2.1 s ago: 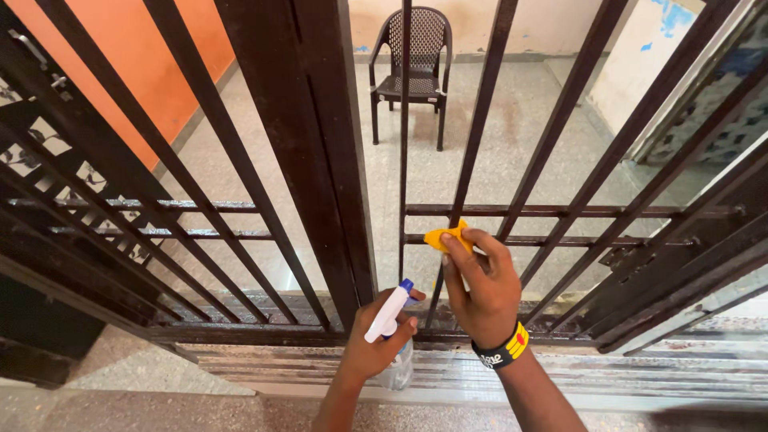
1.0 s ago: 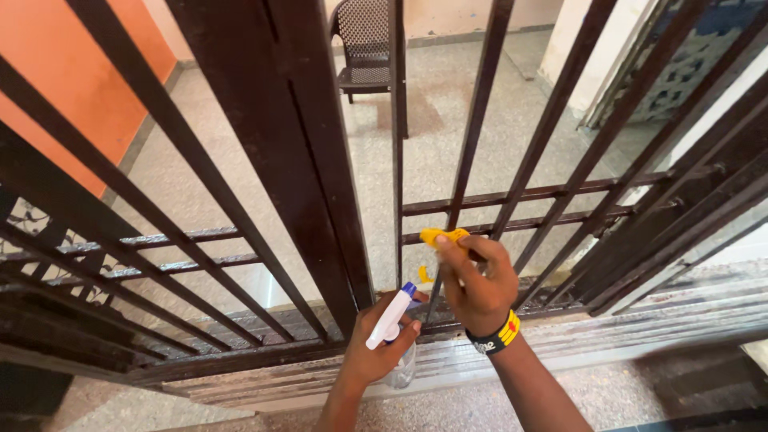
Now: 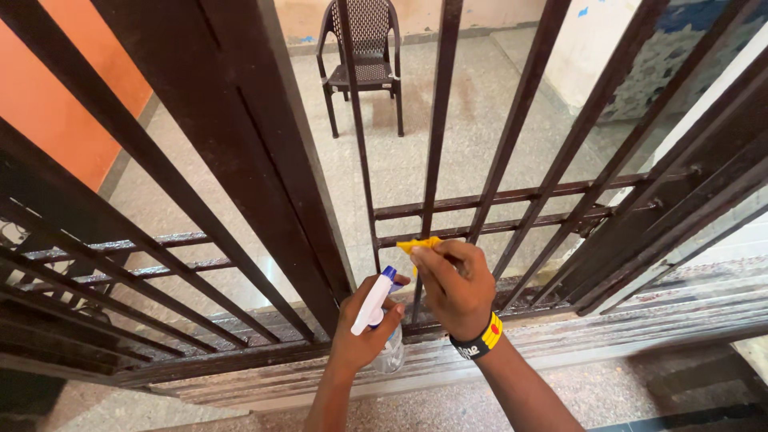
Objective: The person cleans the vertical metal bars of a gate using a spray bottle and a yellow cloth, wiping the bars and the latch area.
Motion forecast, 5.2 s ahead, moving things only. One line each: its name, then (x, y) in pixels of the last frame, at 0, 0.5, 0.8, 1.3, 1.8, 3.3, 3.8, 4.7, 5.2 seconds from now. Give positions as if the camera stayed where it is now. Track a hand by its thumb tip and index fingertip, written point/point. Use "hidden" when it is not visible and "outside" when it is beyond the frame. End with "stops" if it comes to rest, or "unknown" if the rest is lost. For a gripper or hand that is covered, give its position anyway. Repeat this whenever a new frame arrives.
clear spray bottle with white and blue trigger head: (382, 323) (387, 320) (395, 312) (406, 311) (407, 314) stops
yellow cloth: (419, 245) (419, 248) (466, 223) (469, 229) (470, 229) (463, 232) (459, 233) (458, 240) (462, 220)
left hand: (404, 307)/(402, 281) (406, 303)/(403, 276) (417, 296)/(410, 262) (433, 299)/(414, 238) (433, 296)/(412, 235) (432, 290)/(410, 233) (429, 290)/(407, 233) (430, 288)/(403, 233) (430, 288)/(401, 234)
right hand: (418, 259)/(417, 249) (419, 265)/(419, 254) (456, 240)/(462, 233) (464, 244)/(468, 233) (464, 243)/(470, 235) (461, 246)/(463, 237) (459, 249)/(461, 240) (460, 251)/(464, 246) (459, 235)/(468, 226)

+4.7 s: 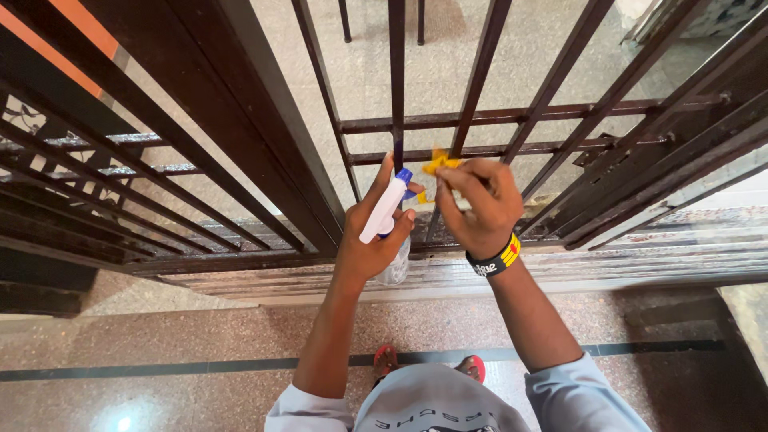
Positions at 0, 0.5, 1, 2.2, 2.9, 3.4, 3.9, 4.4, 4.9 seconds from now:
yellow cloth: (442, 163) (446, 141) (451, 140) (452, 160) (453, 159) (500, 133) (514, 126) (502, 132) (490, 155)
right hand: (443, 176)/(446, 169) (443, 157)/(451, 148) (446, 156)/(458, 149) (471, 169)/(462, 145) (467, 160)/(461, 141) (504, 146)/(508, 136) (520, 128)/(526, 126) (509, 138)/(517, 140) (492, 159)/(503, 166)

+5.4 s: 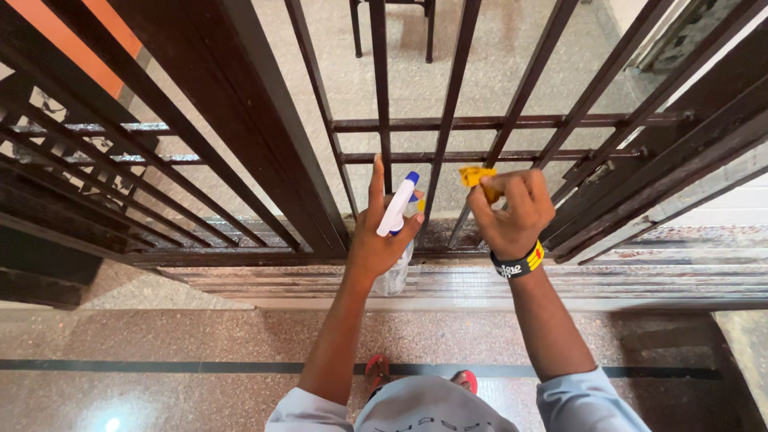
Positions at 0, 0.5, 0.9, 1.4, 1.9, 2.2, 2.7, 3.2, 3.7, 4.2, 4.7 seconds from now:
clear spray bottle with white and blue trigger head: (394, 234) (414, 237) stops
yellow cloth: (478, 176) (475, 184) (494, 145) (503, 136) (495, 147) (477, 178) (507, 148) (496, 150) (501, 159) stops
left hand: (419, 217)/(373, 158) (445, 221)/(405, 157) (448, 222)/(433, 149) (447, 225)/(437, 152) (444, 223)/(430, 148) stops
right hand: (483, 180)/(493, 185) (480, 185)/(488, 192) (499, 158)/(506, 158) (509, 140)/(519, 141) (505, 156)/(512, 156) (480, 184)/(489, 185) (509, 174)/(505, 151) (512, 167)/(506, 142) (508, 177)/(507, 147) (510, 182)/(507, 150) (513, 184)/(508, 143)

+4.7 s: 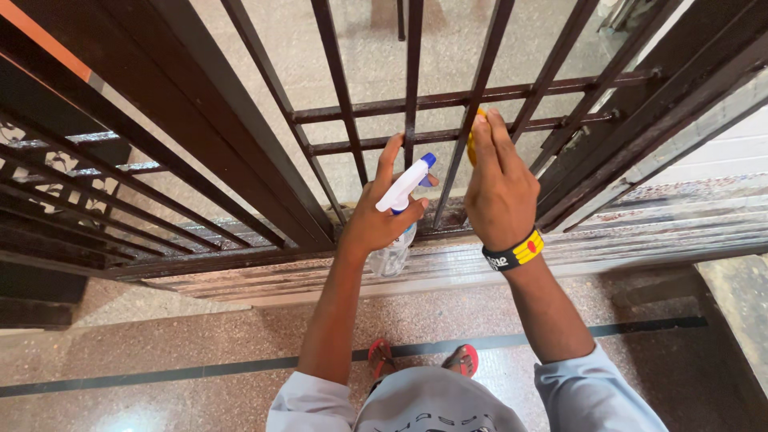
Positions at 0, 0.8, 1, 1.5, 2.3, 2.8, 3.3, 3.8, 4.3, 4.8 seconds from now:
clear spray bottle with white and blue trigger head: (397, 216) (397, 216) (395, 215) (396, 216) (396, 216) (397, 216) (400, 216) (401, 215) (439, 205) (437, 202)
yellow cloth: (474, 137) (477, 131) (484, 125) (488, 150) (520, 143) (522, 144) (526, 140) (527, 131) (516, 130) (518, 130)
left hand: (422, 204)/(399, 134) (425, 204)/(400, 134) (425, 203)/(398, 133) (423, 204)/(399, 135) (422, 203)/(393, 134) (423, 202)/(392, 135) (424, 203)/(395, 135) (428, 204)/(395, 136) (465, 193)/(436, 123) (466, 190)/(448, 127)
right hand: (489, 158)/(480, 116) (478, 141)/(479, 120) (476, 151)/(473, 129) (507, 165)/(495, 137) (538, 150)/(531, 112) (543, 148)/(534, 109) (547, 147)/(541, 104) (545, 147)/(538, 105) (528, 149)/(527, 104) (534, 155)/(528, 102)

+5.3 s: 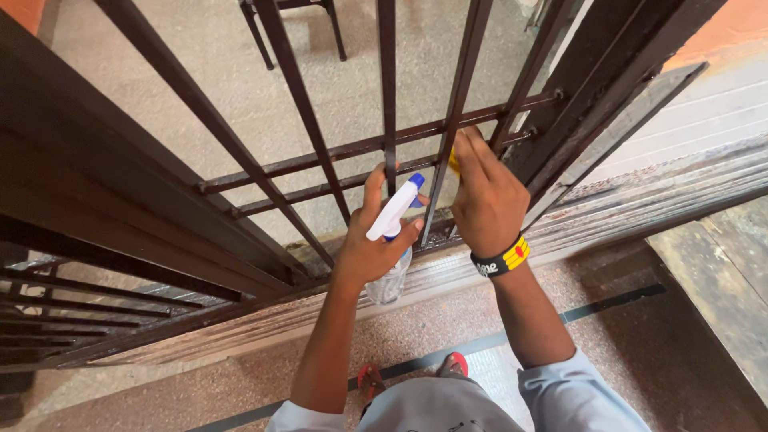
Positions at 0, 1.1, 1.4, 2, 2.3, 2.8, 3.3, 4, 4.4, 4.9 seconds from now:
yellow cloth: (455, 158) (491, 133) (501, 122) (510, 119) (490, 157) (492, 160) (494, 156) (500, 163) (501, 157) (473, 170)
right hand: (474, 175)/(459, 131) (491, 145)/(500, 141) (503, 122)/(514, 121) (520, 119)/(536, 121) (499, 156)/(507, 157) (508, 157)/(502, 127) (512, 146)/(501, 120) (514, 164)/(504, 133) (516, 165)/(506, 129) (504, 159)/(479, 149)

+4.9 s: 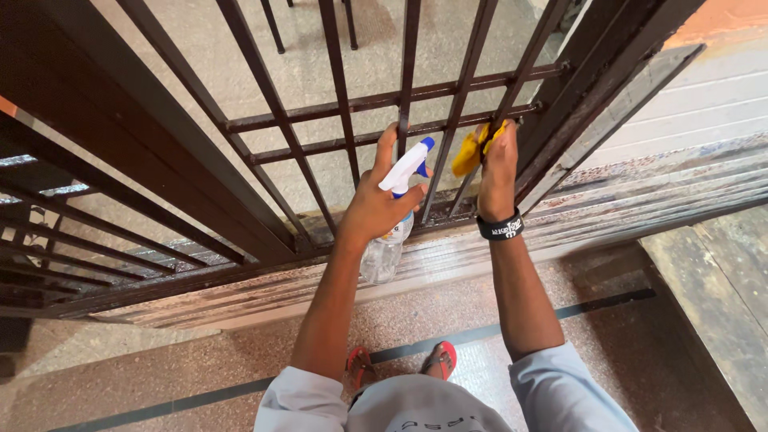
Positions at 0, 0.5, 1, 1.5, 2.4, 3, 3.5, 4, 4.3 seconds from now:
yellow cloth: (475, 148) (453, 202) (444, 210) (460, 207) (456, 205) (458, 211) (461, 207) (454, 203) (456, 192)
left hand: (423, 189)/(400, 122) (421, 190)/(395, 124) (421, 187)/(391, 119) stops
right hand: (506, 137)/(483, 129) (480, 194)/(454, 195) (446, 212)/(451, 203) (458, 235)/(457, 206) (457, 232)/(455, 200) (450, 240)/(456, 202) (457, 231)/(457, 198) (461, 214)/(454, 204) (468, 204)/(463, 192)

